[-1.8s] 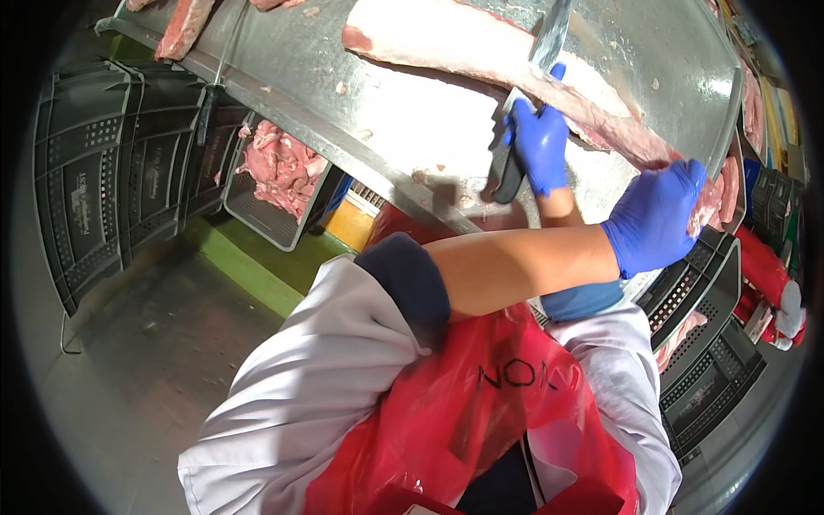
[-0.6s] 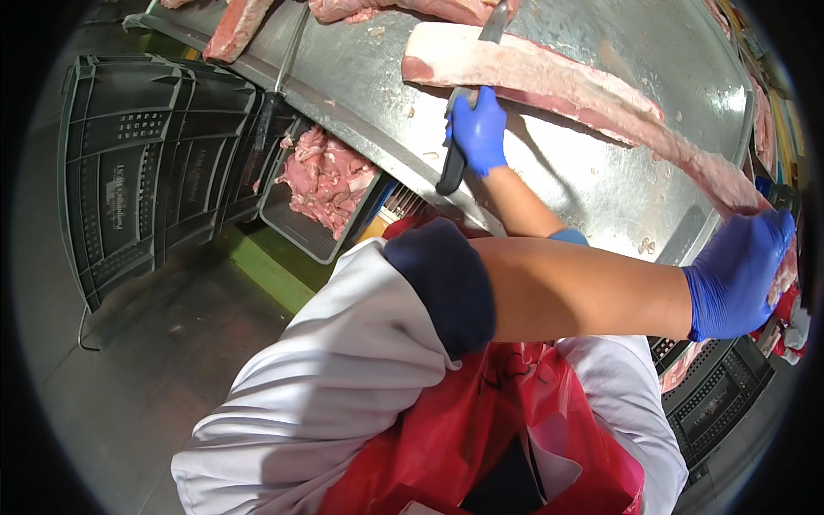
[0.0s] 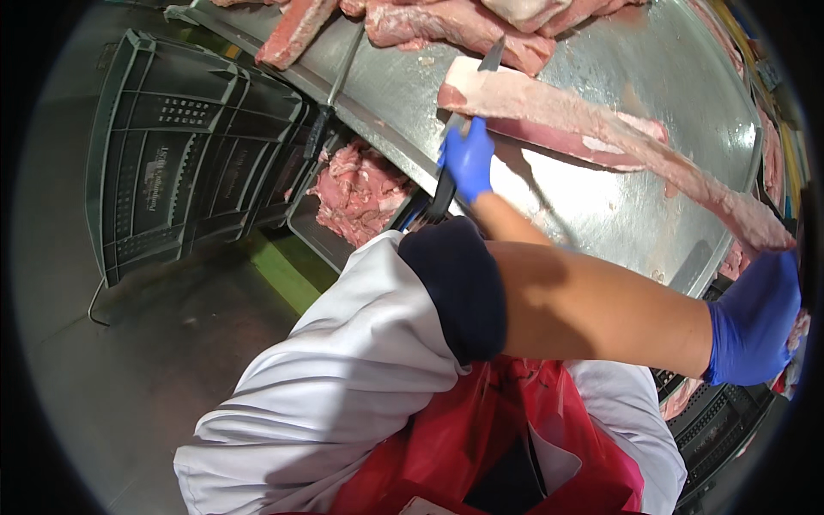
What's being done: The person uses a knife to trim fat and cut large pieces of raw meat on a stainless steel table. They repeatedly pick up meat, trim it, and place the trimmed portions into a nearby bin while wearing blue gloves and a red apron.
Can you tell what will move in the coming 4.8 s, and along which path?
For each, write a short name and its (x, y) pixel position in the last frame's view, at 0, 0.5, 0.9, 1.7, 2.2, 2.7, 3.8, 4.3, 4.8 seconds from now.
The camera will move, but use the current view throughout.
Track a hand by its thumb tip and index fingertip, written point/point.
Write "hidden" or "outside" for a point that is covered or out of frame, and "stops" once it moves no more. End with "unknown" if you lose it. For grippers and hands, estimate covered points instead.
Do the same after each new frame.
black-handled butcher knife: (460, 124) (432, 106) (530, 246) (555, 245) (579, 289) (653, 245) (639, 283) (667, 335) (642, 262)
wide strip of pork fat and meat: (631, 144) (638, 86) (699, 170) (617, 207) (637, 211) (651, 215) (768, 238) hidden hidden
small chunk of lean pork: hidden hidden hidden (519, 215) (342, 180) hidden hidden hidden hidden
small pork sliver: hidden hidden hidden hidden hidden hidden (662, 260) (681, 253) hidden
right hand: (448, 132)/(464, 118) (413, 118)/(412, 112) (546, 277)/(539, 222) (576, 273)/(564, 230) (589, 312)/(593, 275) (650, 247)/(675, 238) (624, 307)/(650, 282) (641, 343)/(669, 338) (628, 282)/(658, 260)

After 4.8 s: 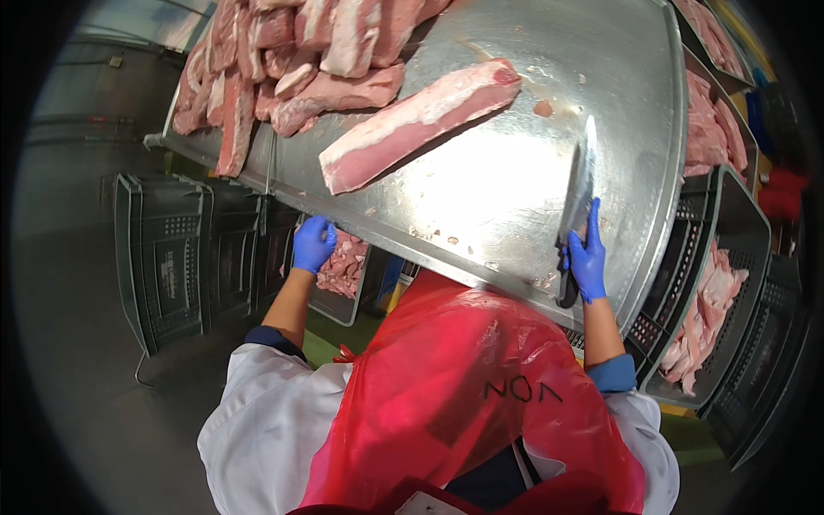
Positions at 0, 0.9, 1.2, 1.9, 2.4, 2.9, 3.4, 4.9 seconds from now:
black-handled butcher knife: (578, 212) (529, 138) (503, 205) (585, 283) (606, 247) (569, 240) (532, 172) (536, 301)
long pork loin: (418, 122) (463, 132) (470, 142) (446, 131) (446, 131) (459, 136) (516, 110) (454, 87)
left hand: (333, 226)/(325, 227) (480, 147)/(460, 106) (490, 147)/(467, 106) (536, 135)/(537, 131) (328, 259)/(328, 252) (444, 175)/(422, 135) (520, 139)/(480, 108) (452, 116)/(433, 102)
right hand: (571, 238)/(595, 202) (523, 145)/(548, 120) (505, 223)/(526, 186) (580, 309)/(606, 272) (601, 273)/(620, 235) (571, 259)/(586, 215) (528, 196)/(548, 161) (539, 342)/(553, 297)

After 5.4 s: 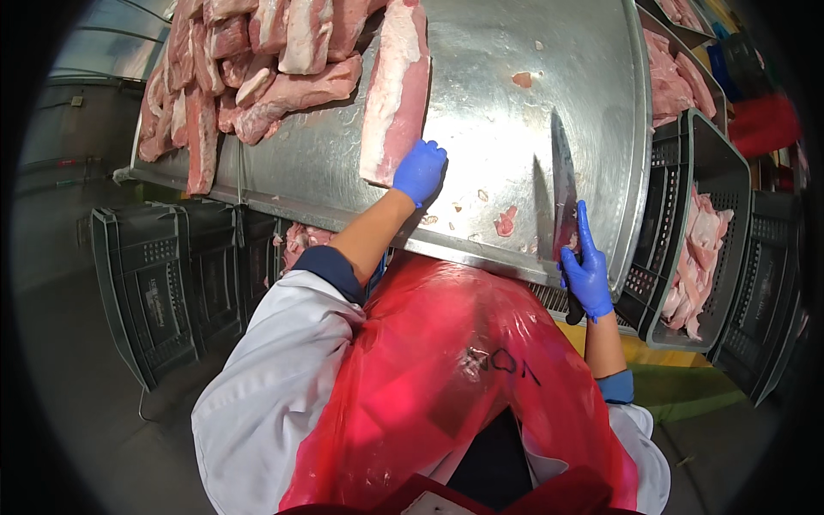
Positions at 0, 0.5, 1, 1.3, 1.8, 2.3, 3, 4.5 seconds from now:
black-handled butcher knife: (566, 219) (585, 226) (585, 239) (600, 245) (559, 145) (546, 144) (533, 155) (521, 190)
long pork loin: (397, 88) (397, 88) (397, 88) (395, 86) (446, 139) (459, 145) (450, 142) (430, 136)
left hand: (439, 166)/(438, 162) (436, 233)/(441, 227) (356, 160)/(338, 139) (425, 95)/(385, 55) (429, 186)/(435, 127) (421, 185)/(441, 131) (413, 175)/(442, 128) (513, 109)/(506, 111)
right hand: (568, 253)/(582, 206) (583, 261)/(601, 217) (583, 264)/(603, 223) (595, 273)/(619, 234) (550, 160)/(570, 129) (541, 155)/(559, 128) (530, 181)/(548, 146) (523, 201)/(528, 157)

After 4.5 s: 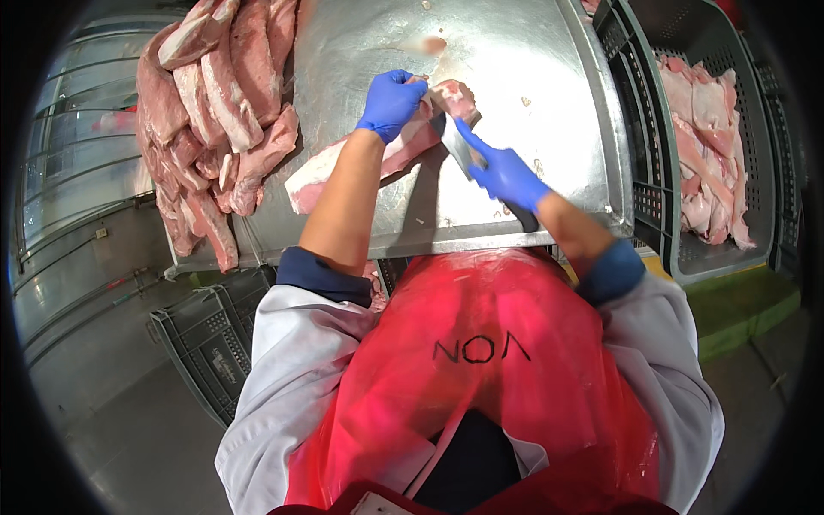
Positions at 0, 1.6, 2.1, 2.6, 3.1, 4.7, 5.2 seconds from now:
black-handled butcher knife: (467, 158) (390, 182) (354, 159) (339, 197) (323, 202) (570, 180) (548, 178)
long strip of white pork fat: (417, 98) (361, 120) (327, 130) (285, 156) (205, 209) hidden hidden
left hand: (423, 83)/(420, 88) (422, 46)/(422, 56) (352, 43)/(357, 53) (253, 81)/(268, 107) (181, 191)/(192, 203) unknown
right hand: (474, 169)/(460, 122) (391, 186)/(392, 151) (361, 182)/(361, 146) (344, 214)/(341, 180) (323, 207)/(326, 188) (563, 218)/(581, 167) (541, 189)/(556, 140)

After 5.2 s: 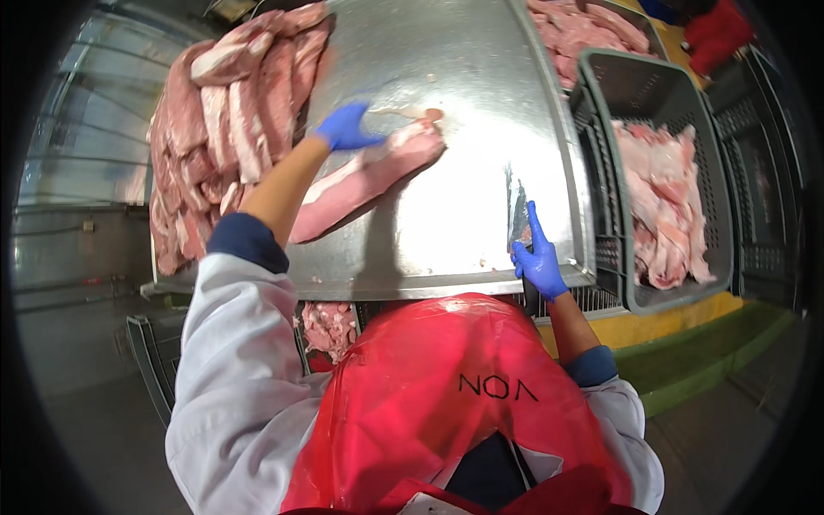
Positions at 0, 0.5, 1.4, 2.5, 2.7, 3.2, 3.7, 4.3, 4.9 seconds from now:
black-handled butcher knife: (520, 234) (458, 144) (527, 218) (455, 177) (443, 166) (434, 195) (414, 199) (393, 229) (364, 225)
long pork loin: (364, 182) (372, 195) (388, 206) (385, 195) stops
thin strip of pork fat: hidden hidden hidden (429, 124) (430, 129) (422, 129) (405, 122) (373, 127) (325, 146)
left hand: (387, 142)/(372, 104) (359, 235)/(345, 187) (411, 189)/(390, 154) (431, 127)/(423, 131) (434, 124)/(429, 126) (430, 115)/(426, 114) (420, 99)/(419, 101) (388, 75)/(390, 84) (333, 55)/(342, 72)
right hand: (514, 244)/(529, 202) (456, 154)/(472, 127) (529, 240)/(529, 193) (457, 180)/(444, 145) (452, 179)/(443, 146) (439, 207)/(433, 170) (420, 214)/(419, 174) (398, 235)/(395, 196) (370, 231)/(368, 195)

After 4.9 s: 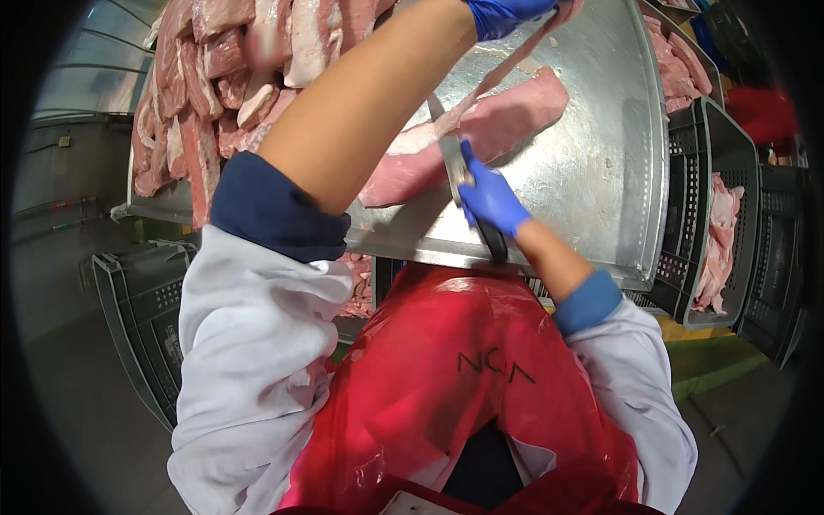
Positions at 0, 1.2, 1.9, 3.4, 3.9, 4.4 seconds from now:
black-handled butcher knife: (457, 174) (425, 195) (518, 207) (557, 117) (558, 193) (519, 195)
long pork loin: (469, 139) (469, 139) (469, 139) (469, 139) (526, 170) hidden
thin strip of pork fat: (502, 70) hidden (724, 67) hidden hidden hidden
right hand: (466, 184)/(469, 139) (435, 207)/(430, 162) (528, 229)/(522, 178) (558, 130)/(562, 92) (568, 216)/(563, 169) (530, 224)/(534, 179)

